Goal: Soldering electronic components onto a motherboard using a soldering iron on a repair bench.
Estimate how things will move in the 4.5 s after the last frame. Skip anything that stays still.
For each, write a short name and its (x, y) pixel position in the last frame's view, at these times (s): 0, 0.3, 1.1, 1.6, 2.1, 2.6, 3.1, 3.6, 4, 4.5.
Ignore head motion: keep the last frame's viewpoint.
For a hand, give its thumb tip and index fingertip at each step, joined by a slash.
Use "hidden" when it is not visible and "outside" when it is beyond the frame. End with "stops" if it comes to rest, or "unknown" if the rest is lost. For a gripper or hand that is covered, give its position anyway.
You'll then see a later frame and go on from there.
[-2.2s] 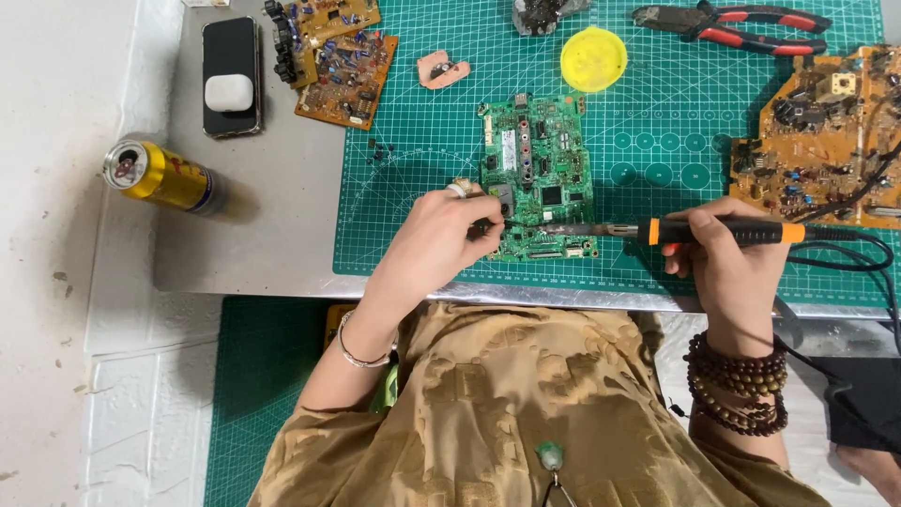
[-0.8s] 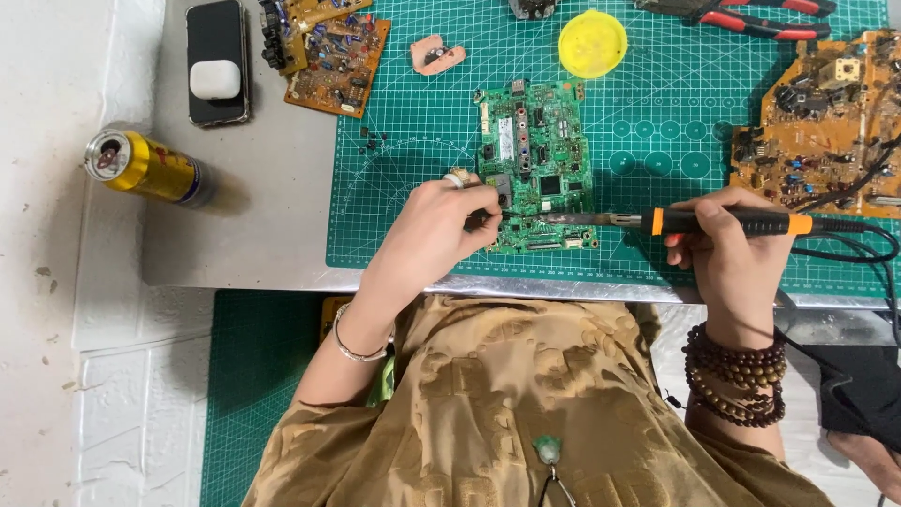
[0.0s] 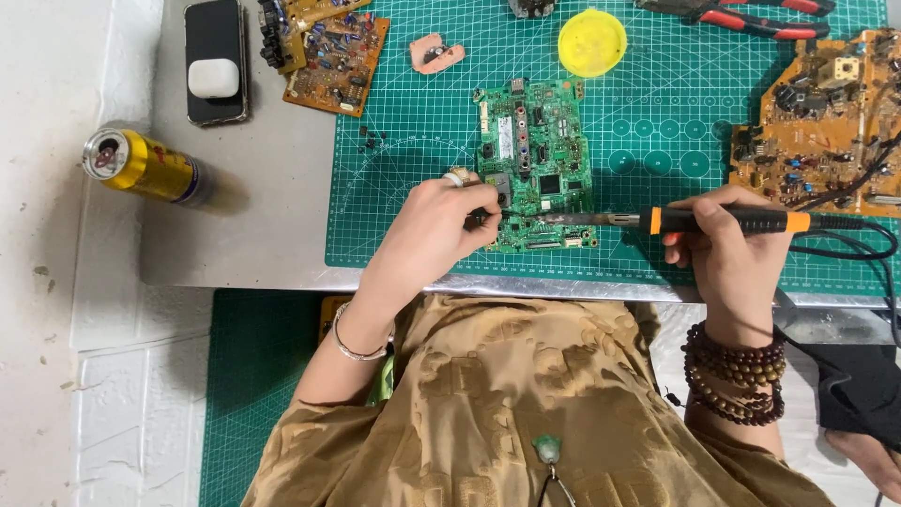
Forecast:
black and orange soldering iron: (677, 220) (676, 220) (678, 219) (677, 215) (676, 199) stops
right hand: (699, 201)/(688, 218) (697, 200)/(686, 217) (698, 198)/(688, 215) (700, 195)/(689, 210) (697, 177)/(688, 197) (699, 172)/(689, 192) stops

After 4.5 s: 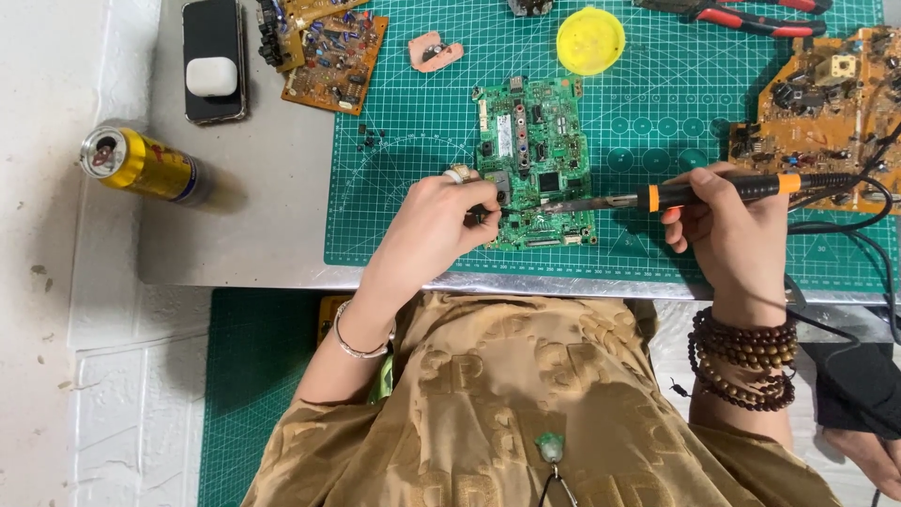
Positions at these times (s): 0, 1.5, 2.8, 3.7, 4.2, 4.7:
left hand: (492, 213)/(487, 223) (494, 212)/(491, 222) (493, 215)/(492, 210) stops

